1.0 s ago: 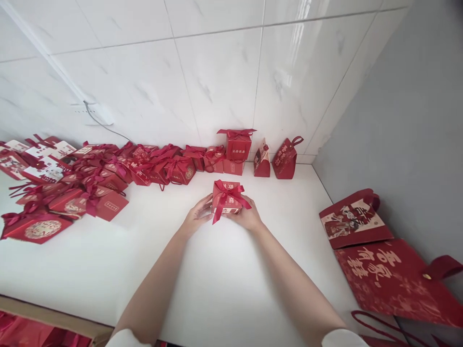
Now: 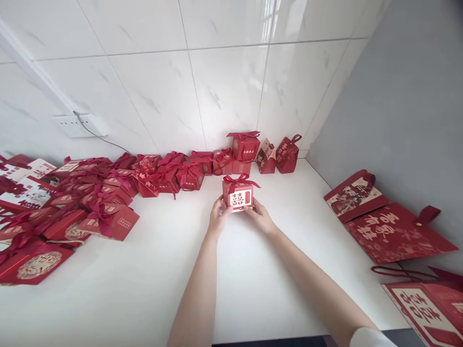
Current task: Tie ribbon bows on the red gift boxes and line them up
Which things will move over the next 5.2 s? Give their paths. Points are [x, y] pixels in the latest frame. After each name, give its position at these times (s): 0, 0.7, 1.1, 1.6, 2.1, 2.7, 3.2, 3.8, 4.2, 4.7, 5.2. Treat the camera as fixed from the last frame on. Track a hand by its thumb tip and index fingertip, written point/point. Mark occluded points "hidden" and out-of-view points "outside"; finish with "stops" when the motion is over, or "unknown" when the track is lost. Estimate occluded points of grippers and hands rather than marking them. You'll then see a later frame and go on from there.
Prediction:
red gift box with ribbon bow and white label: [238, 194] [249, 201] [244, 197] [247, 190] [250, 189] [242, 190] [249, 195] [257, 195] [243, 191] [247, 190] [219, 188]
left hand: [233, 206]/[228, 209] [235, 207]/[235, 205] [232, 204]/[235, 202] [239, 205]/[237, 204] [242, 207]/[236, 196] [228, 200]/[229, 190] [236, 204]/[235, 189] [259, 217]/[246, 195] [234, 202]/[237, 196] [237, 202]/[242, 197] [217, 200]/[231, 196]
right hand: [247, 205]/[243, 195] [266, 204]/[254, 198] [257, 208]/[255, 192] [265, 198]/[254, 190] [259, 204]/[276, 189] [255, 211]/[258, 191] [257, 208]/[261, 190] [253, 215]/[276, 192] [266, 206]/[270, 190] [267, 204]/[263, 189] [258, 205]/[256, 193]

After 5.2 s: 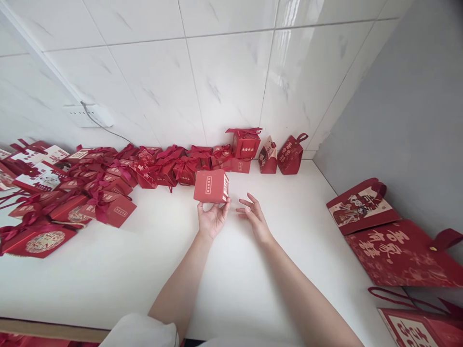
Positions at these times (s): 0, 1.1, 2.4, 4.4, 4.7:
red gift box with ribbon bow and white label: [211, 186] [237, 194] [249, 206] hidden hidden
left hand: [207, 198]/[223, 195] [239, 215]/[223, 193] [252, 212]/[244, 182] unknown
right hand: [248, 208]/[249, 194] [263, 202]/[257, 190] [272, 198]/[266, 198] [280, 209]/[277, 208] [280, 210]/[281, 208]

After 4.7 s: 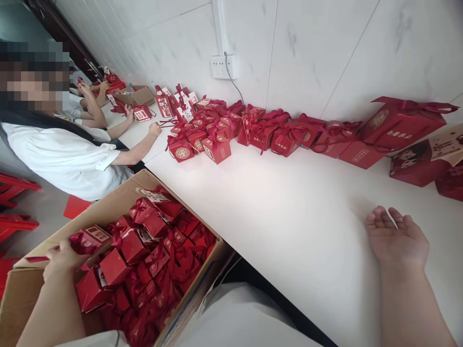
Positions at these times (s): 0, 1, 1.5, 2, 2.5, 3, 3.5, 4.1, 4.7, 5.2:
red gift box with ribbon bow and white label: [88, 246] [107, 239] hidden hidden hidden hidden hidden hidden hidden hidden
red gift box with ribbon bow and white label: [218, 149] [218, 149] [218, 149] [218, 149] [244, 145] [302, 158] [333, 208] [333, 207] [353, 215] [364, 219]
right hand: [410, 220]/[414, 219] [398, 215]/[389, 210] [393, 208]/[386, 204] [389, 206]/[384, 202] [388, 200]/[381, 198] [385, 199]/[375, 197] [424, 169]/[399, 180] [375, 223]/[368, 227] [407, 228]/[402, 232] [396, 222]/[408, 231]

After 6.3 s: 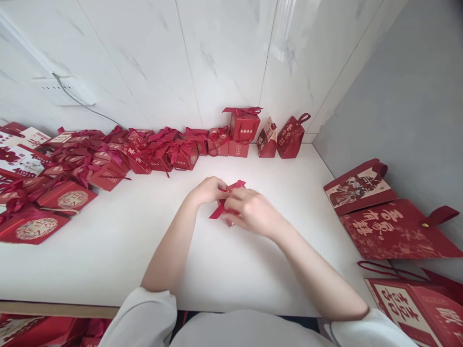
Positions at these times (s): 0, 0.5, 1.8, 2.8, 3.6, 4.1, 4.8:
left hand: [233, 198]/[222, 198] [238, 198]/[221, 197] [244, 204]/[222, 196] [242, 204]/[223, 201] [242, 204]/[221, 202] [239, 196]/[233, 202] [231, 205]/[228, 202]
right hand: [227, 212]/[229, 212] [238, 217]/[229, 223] [245, 239]/[237, 249] [251, 206]/[260, 213] [260, 208]/[268, 215] [253, 179]/[249, 188] [247, 194]/[247, 197]

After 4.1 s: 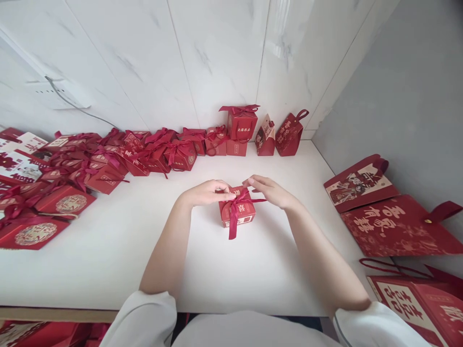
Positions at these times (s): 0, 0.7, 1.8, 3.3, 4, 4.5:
left hand: [237, 197]/[231, 203] [230, 205]/[226, 202] [231, 202]/[226, 207] [229, 196]/[222, 205] [233, 196]/[233, 196] [236, 198]/[232, 200]
right hand: [251, 179]/[247, 188] [246, 195]/[246, 197] [242, 197]/[241, 205] [250, 192]/[252, 199] [253, 197]/[261, 206] [254, 211]/[262, 221]

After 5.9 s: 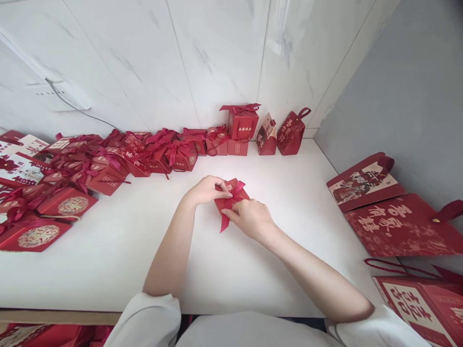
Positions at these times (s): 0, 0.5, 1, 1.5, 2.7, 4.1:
red gift box with ribbon bow and white label: [231, 200] [232, 201] [234, 202] [233, 208] [231, 218] [231, 225]
left hand: [234, 197]/[229, 197] [233, 197]/[228, 197] [235, 199]/[229, 198] [219, 196]/[223, 190] [233, 204]/[225, 204] [214, 238]/[210, 234]
right hand: [225, 208]/[238, 223] [228, 217]/[235, 228] [234, 226]/[240, 234] [258, 190]/[256, 195] [239, 200]/[241, 209] [250, 233]/[245, 213]

